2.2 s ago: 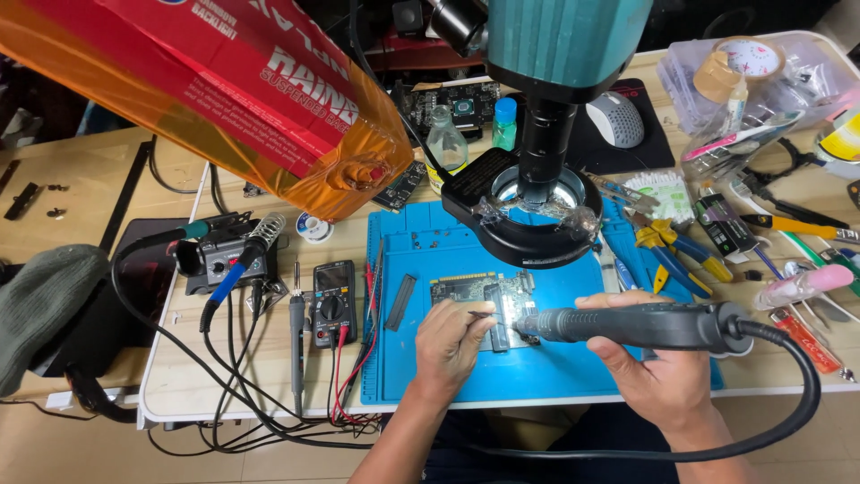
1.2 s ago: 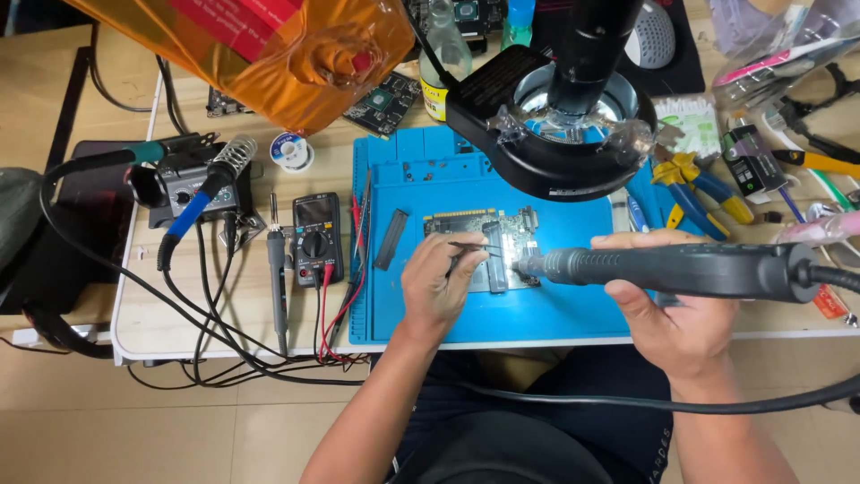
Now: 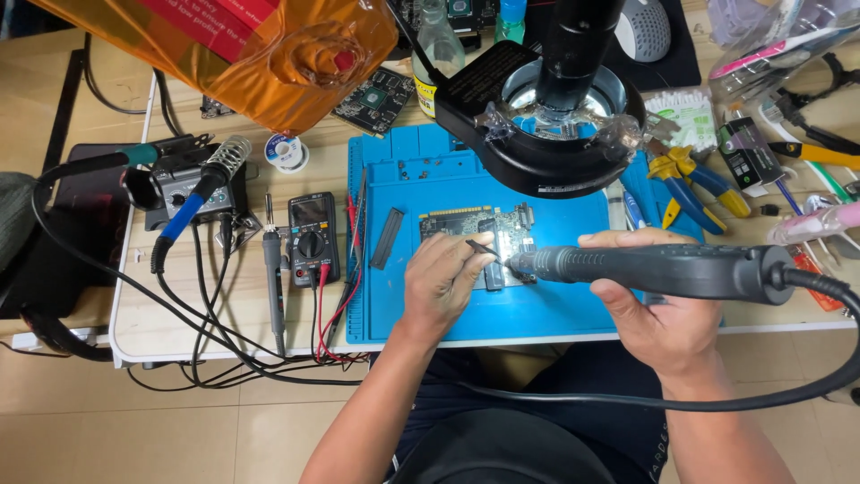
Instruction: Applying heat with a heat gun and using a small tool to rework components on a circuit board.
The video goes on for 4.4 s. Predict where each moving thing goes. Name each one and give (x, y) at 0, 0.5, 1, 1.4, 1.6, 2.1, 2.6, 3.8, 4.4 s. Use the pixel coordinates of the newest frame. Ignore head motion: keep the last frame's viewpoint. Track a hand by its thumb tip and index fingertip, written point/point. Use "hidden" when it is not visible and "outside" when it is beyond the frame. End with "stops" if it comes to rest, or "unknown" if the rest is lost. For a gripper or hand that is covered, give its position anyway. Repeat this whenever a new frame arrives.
left hand: (490, 259)/(485, 250) (494, 262)/(490, 254) (495, 261)/(491, 257) (497, 260)/(487, 268) stops

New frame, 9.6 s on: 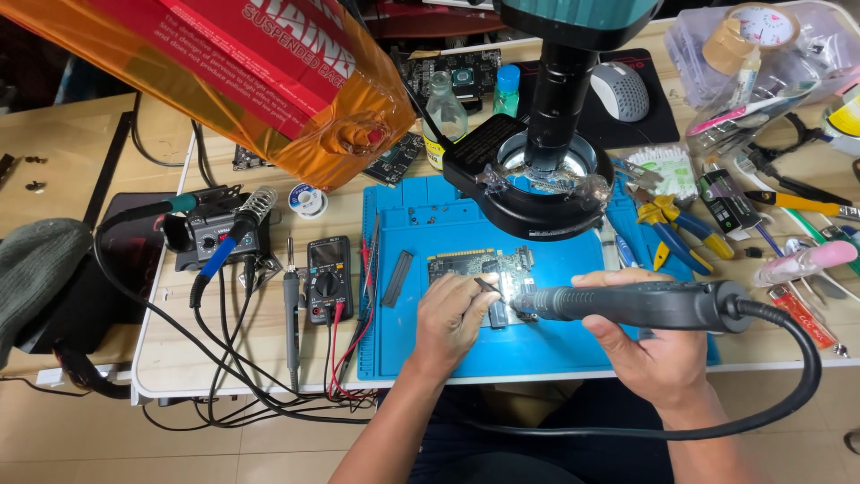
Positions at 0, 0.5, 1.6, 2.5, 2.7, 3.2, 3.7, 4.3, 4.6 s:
right hand: (590, 319)/(585, 289) (590, 318)/(585, 289) (591, 318)/(587, 289) (592, 320)/(593, 289) (593, 321)/(593, 288) (594, 317)/(591, 286) (588, 316)/(586, 285) (595, 323)/(605, 288) (593, 327)/(608, 289)

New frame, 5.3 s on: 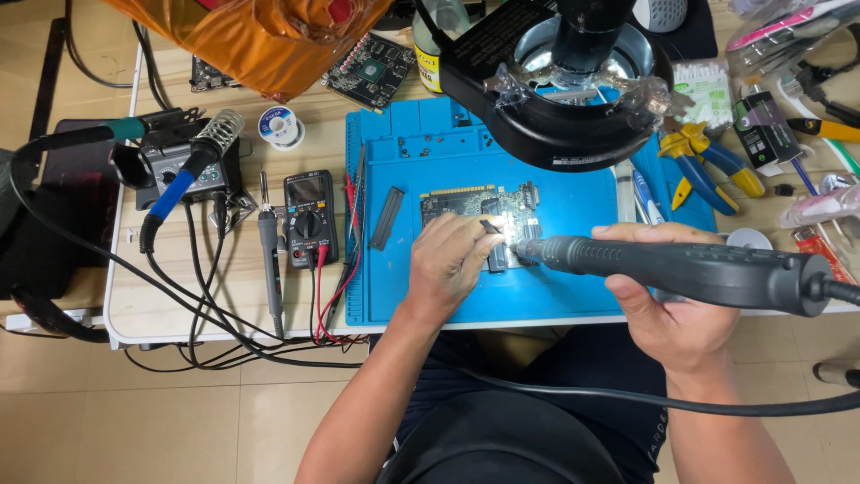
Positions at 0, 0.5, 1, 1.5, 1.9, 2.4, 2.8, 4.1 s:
right hand: (612, 279)/(634, 236) (615, 280)/(637, 234) (613, 278)/(615, 240) stops

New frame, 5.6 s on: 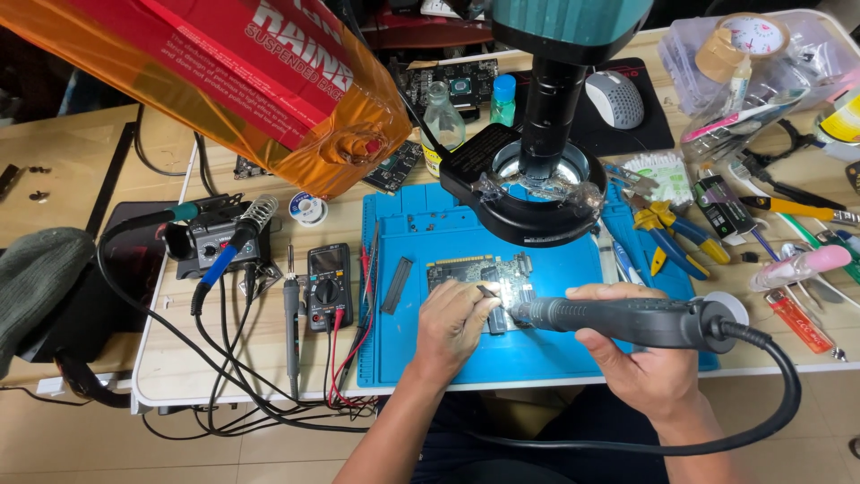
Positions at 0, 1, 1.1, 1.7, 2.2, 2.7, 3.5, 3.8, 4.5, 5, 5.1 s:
black hot air gun: (629, 320) (631, 317) (637, 316) (647, 312) (640, 314) (635, 314) (636, 311) (647, 306) (637, 308) (652, 314) (665, 318)
right hand: (583, 332)/(581, 300) (586, 330)/(589, 296) (589, 328)/(586, 298) (595, 322)/(594, 293) (591, 324)/(590, 296) (587, 325)/(585, 297) (589, 321)/(584, 295) (591, 316)/(595, 286) (583, 320)/(589, 287) (595, 322)/(600, 290) (608, 324)/(610, 292)

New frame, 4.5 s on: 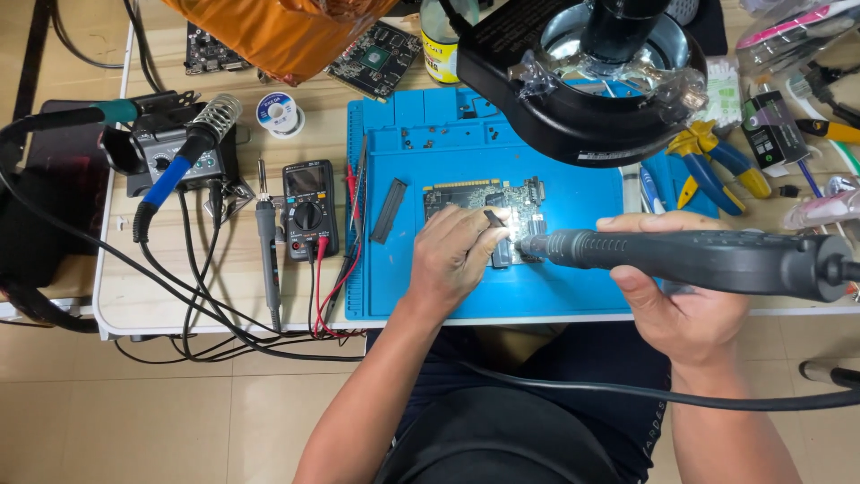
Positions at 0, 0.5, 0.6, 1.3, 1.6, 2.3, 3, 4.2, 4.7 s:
black hot air gun: (688, 257) (708, 265) (723, 270) (758, 358) (770, 366) (752, 379) (746, 377) (742, 327) (766, 328)
thin black tweezers: (493, 219) (492, 219) (491, 219) (465, 160) (450, 122) hidden hidden (496, 227) (476, 238)
left hand: (504, 229)/(494, 234) (504, 230)/(496, 232) (503, 230)/(497, 229) (473, 163)/(476, 154) (471, 105)/(456, 137) (487, 103)/(486, 118) (484, 104)/(476, 126) (514, 233)/(498, 244) (499, 240)/(496, 218)
right hand: (619, 268)/(627, 228) (636, 272)/(640, 232) (651, 274)/(650, 235) (733, 379)/(808, 367) (745, 389)/(823, 381) (722, 403)/(795, 384) (716, 401)/(793, 384) (667, 329)/(709, 283) (688, 332)/(699, 277)

